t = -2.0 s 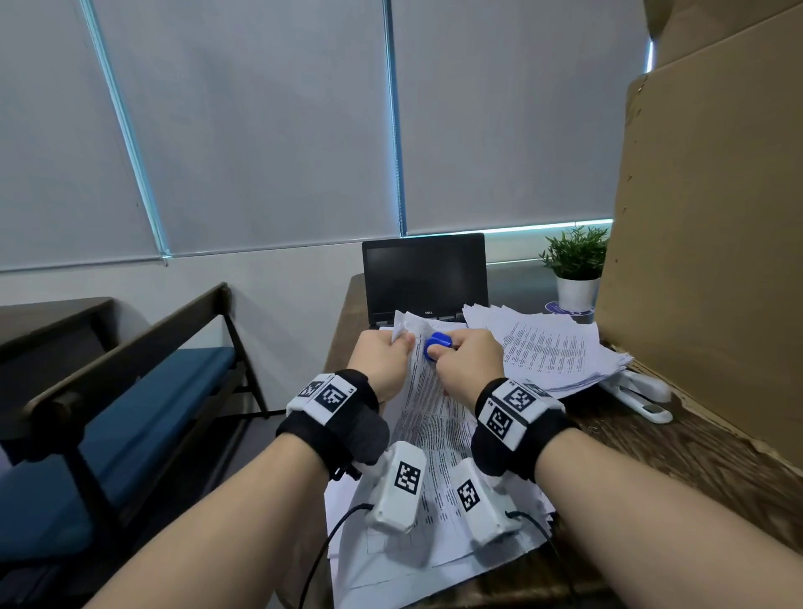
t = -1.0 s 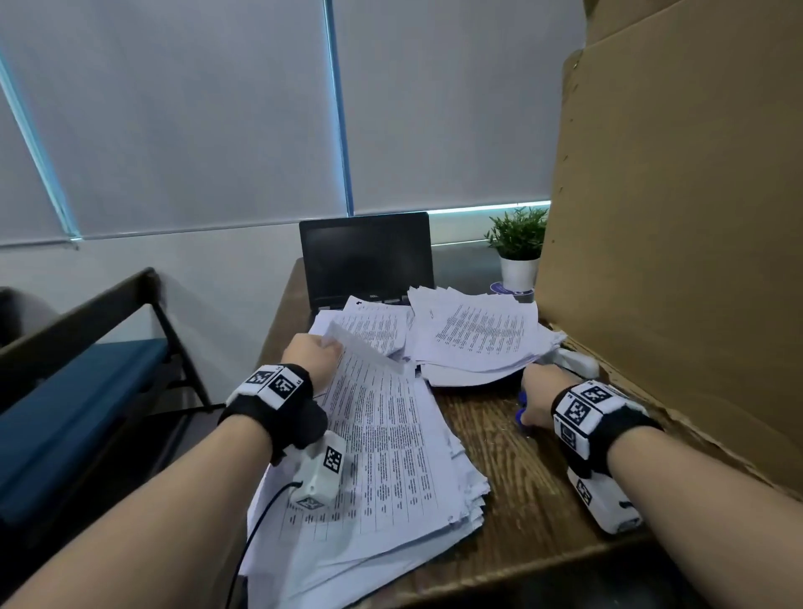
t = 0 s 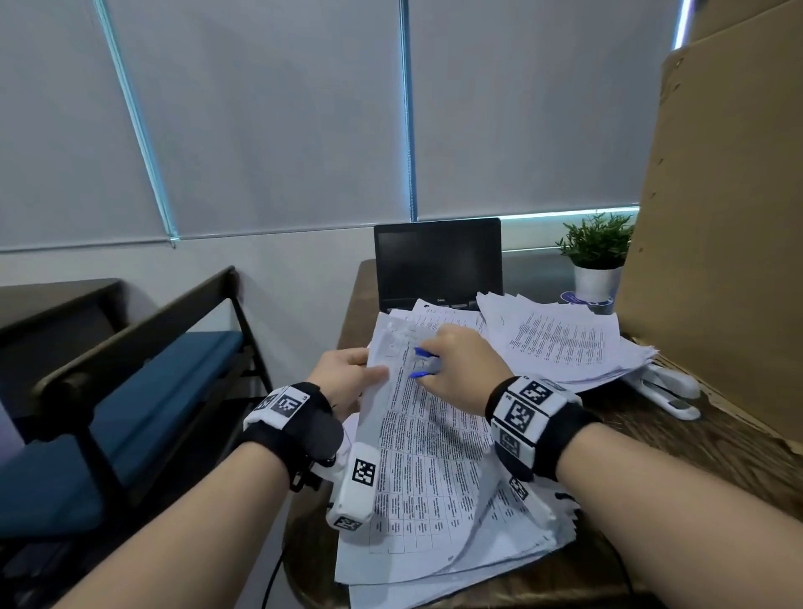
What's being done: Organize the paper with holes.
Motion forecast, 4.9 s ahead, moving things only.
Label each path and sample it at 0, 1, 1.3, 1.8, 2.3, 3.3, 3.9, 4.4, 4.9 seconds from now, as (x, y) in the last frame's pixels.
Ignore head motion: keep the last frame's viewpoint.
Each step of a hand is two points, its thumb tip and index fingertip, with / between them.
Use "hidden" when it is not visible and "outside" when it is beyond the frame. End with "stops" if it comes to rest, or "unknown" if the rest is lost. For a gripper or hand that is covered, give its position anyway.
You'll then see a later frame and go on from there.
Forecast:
blue staple remover: (423, 363) (412, 357) (417, 357) (454, 340) (567, 401) (520, 413) (499, 446) (503, 450) (507, 418)
printed paper set: (420, 446) (434, 458) (433, 459) (426, 450) (441, 461) (440, 469) (436, 472) (439, 468) (421, 443)
left hand: (384, 379)/(394, 369) (399, 345)/(401, 371) (404, 347)/(403, 372) (394, 351)/(381, 364) (394, 385)/(393, 330) (394, 422)/(380, 383) (377, 426)/(359, 419) (373, 425)/(366, 402) (371, 370)/(367, 372)
right hand: (416, 373)/(429, 370) (410, 363)/(416, 351) (410, 358)/(416, 340) (445, 344)/(454, 364) (562, 412)/(586, 406) (513, 423)/(533, 419) (496, 456)/(509, 446) (500, 461)/(512, 449) (499, 428)/(514, 420)

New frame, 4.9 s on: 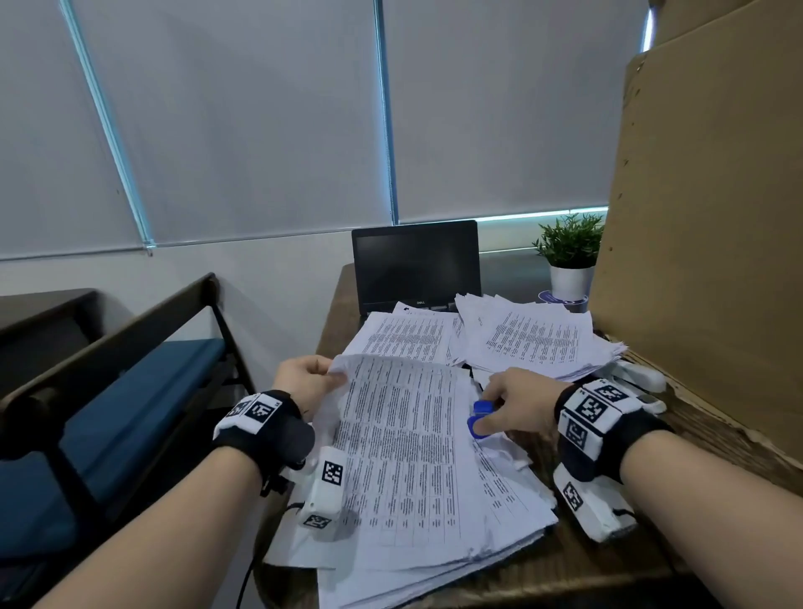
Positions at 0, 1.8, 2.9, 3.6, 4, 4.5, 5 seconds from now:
blue staple remover: (479, 418) (432, 380) (440, 366) (445, 367) (440, 416) (445, 417) (448, 375)
printed paper set: (395, 446) (332, 297) (359, 324) (362, 317) stops
printed paper set: hidden (427, 477) (427, 477) (427, 477) (427, 477) (429, 481) (418, 453)
left hand: (345, 375)/(341, 377) (297, 354)/(296, 359) (322, 370)/(311, 372) (338, 371)/(315, 377) (344, 415)/(331, 411) (362, 397)/(356, 397) (355, 374)/(363, 370)
right hand: (471, 428)/(487, 420) (431, 387)/(439, 377) (442, 370)/(456, 354) (440, 373)/(457, 363) (442, 421)/(459, 399) (443, 425)/(446, 407) (442, 387)/(444, 373)

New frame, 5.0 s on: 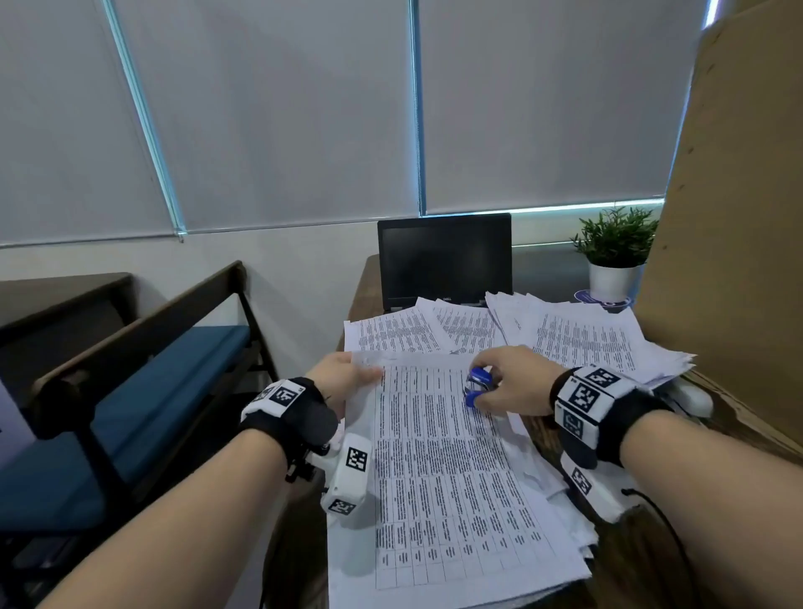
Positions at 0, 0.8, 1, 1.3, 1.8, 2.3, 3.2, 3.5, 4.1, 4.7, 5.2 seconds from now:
blue staple remover: (477, 385) (430, 348) (428, 351) (435, 353) (431, 363) (426, 360) (426, 362) (431, 362) (433, 366) (532, 393) (611, 442)
printed paper set: (439, 458) (442, 450) (444, 452) (443, 453) (443, 464) (444, 469) (441, 472) (445, 474) (438, 470) (435, 473) (431, 476)
left hand: (377, 378)/(385, 373) (407, 345)/(420, 351) (410, 345)/(424, 350) (408, 350)/(420, 356) (420, 351)/(421, 367) (411, 354)/(418, 368) (406, 358)/(413, 363) (405, 354)/(413, 359) (403, 361)/(410, 367) (398, 365)/(397, 376) (410, 376)/(405, 377)
right hand: (470, 398)/(472, 383) (427, 351)/(433, 340) (427, 353)/(436, 346) (435, 356)/(438, 345) (433, 364)/(438, 359) (430, 378)/(433, 355) (433, 377)/(434, 363) (430, 367)/(434, 364) (434, 362)/(433, 375) (536, 390)/(541, 394) (615, 438)/(636, 449)

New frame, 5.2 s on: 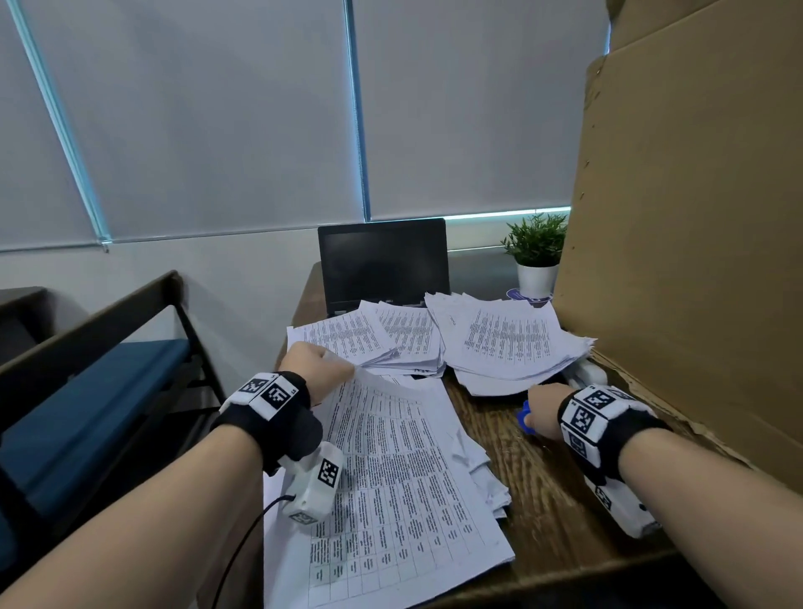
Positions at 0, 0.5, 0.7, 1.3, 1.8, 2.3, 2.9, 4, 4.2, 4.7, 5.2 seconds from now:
blue staple remover: (526, 418) (531, 413) (486, 375) (392, 374) (438, 405) (480, 414) hidden (500, 433) stops
printed paper set: (344, 337) (344, 337) (344, 337) (344, 337) (344, 337) (344, 337) hidden (340, 306) (332, 295) (343, 306) (318, 324)
printed paper set: (376, 471) (383, 465) (386, 460) (368, 461) (347, 450) (361, 443) (405, 318) (418, 287) (400, 293) (393, 291) (390, 309)
left hand: (345, 371)/(340, 372) (352, 366)/(350, 367) (349, 364)/(347, 363) (343, 358)/(345, 361) (309, 355)/(305, 358) (335, 348)/(334, 351) (349, 348)/(343, 352) (334, 365)/(330, 356) (316, 347)/(313, 335) (336, 365)/(345, 354) (344, 422)/(339, 398)
right hand: (529, 414)/(545, 422) (530, 405)/(541, 406) (481, 381)/(491, 382) (374, 385)/(396, 381) (427, 412)/(453, 404) (486, 417)/(494, 405) (461, 294)/(457, 299) (468, 315)/(467, 316) (448, 318)/(458, 313) (430, 337)/(440, 336) (464, 408)/(473, 402)

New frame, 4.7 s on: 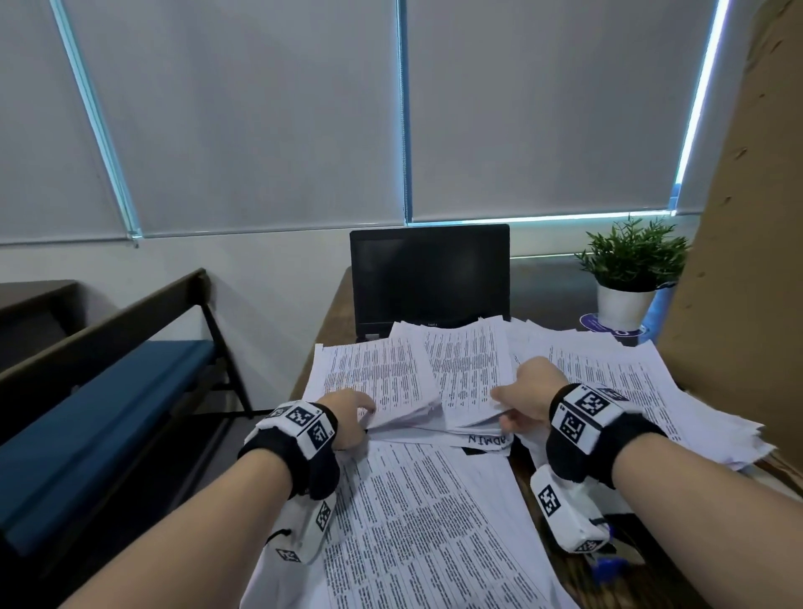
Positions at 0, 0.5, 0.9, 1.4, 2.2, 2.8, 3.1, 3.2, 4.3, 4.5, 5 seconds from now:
blue staple remover: (609, 564) (609, 564) (667, 604) (540, 502) (514, 500) (469, 470) (432, 446) (424, 444) (430, 417) (427, 430) (416, 433)
printed paper set: (373, 379) outside stops
printed paper set marked HR: (420, 527) (420, 527) (420, 527) (419, 534) (429, 553) (425, 537) (437, 543) (439, 543) (444, 545) stops
left hand: (362, 422)/(374, 403) (366, 532)/(362, 480) (365, 560)/(317, 511) (294, 494)/(271, 469) (283, 518)/(316, 480) (313, 466)/(332, 443) (342, 449)/(367, 441) (347, 442)/(372, 438) (378, 421)/(399, 433) (386, 421)/(408, 435) (393, 429)/(413, 444)
right hand: (493, 395)/(507, 395) (559, 545)/(570, 526) outside/(641, 573) (561, 548)/(547, 521) (517, 551)/(490, 501) (462, 534)/(446, 485) (408, 500)/(406, 442) (400, 495)/(397, 446) (446, 450)/(447, 435) (443, 464)/(438, 442) (433, 468)/(430, 448)

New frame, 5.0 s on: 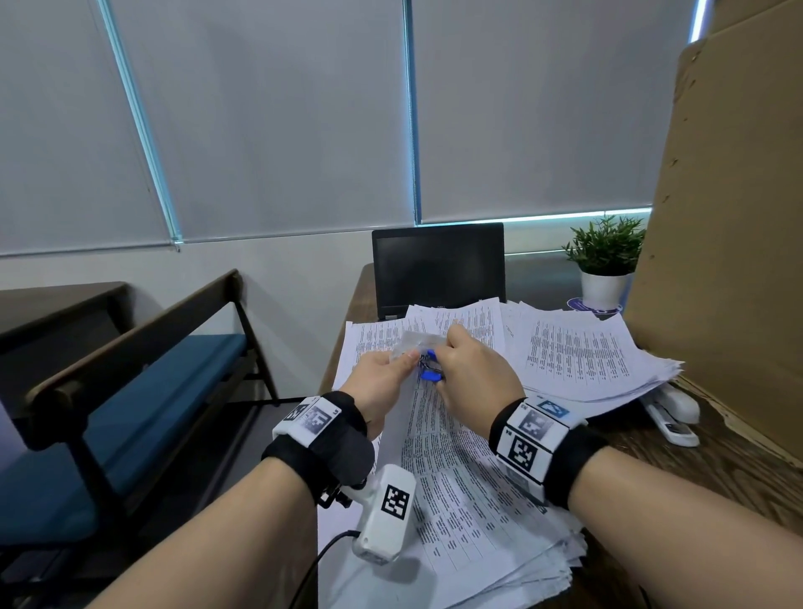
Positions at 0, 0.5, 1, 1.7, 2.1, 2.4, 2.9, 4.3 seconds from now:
blue staple remover: (429, 365) (429, 368) (429, 365) (437, 373) (436, 374) (453, 371) (589, 445) (444, 367)
printed paper set marked HR: (449, 465) (450, 468) (446, 471) (440, 474) (428, 471) (442, 479) (470, 496) (461, 479)
left hand: (416, 349)/(428, 362) (418, 354)/(430, 369) (410, 360)/(424, 372) (405, 368)/(416, 376) (396, 367)/(408, 372) (406, 368)/(406, 387) (407, 392)/(422, 398) (421, 381)/(433, 377)
right hand: (441, 373)/(439, 363) (440, 380)/(436, 365) (434, 380)/(427, 358) (432, 375)/(425, 380) (432, 370)/(428, 375) (450, 375)/(445, 382) (592, 444)/(607, 446) (445, 375)/(450, 359)

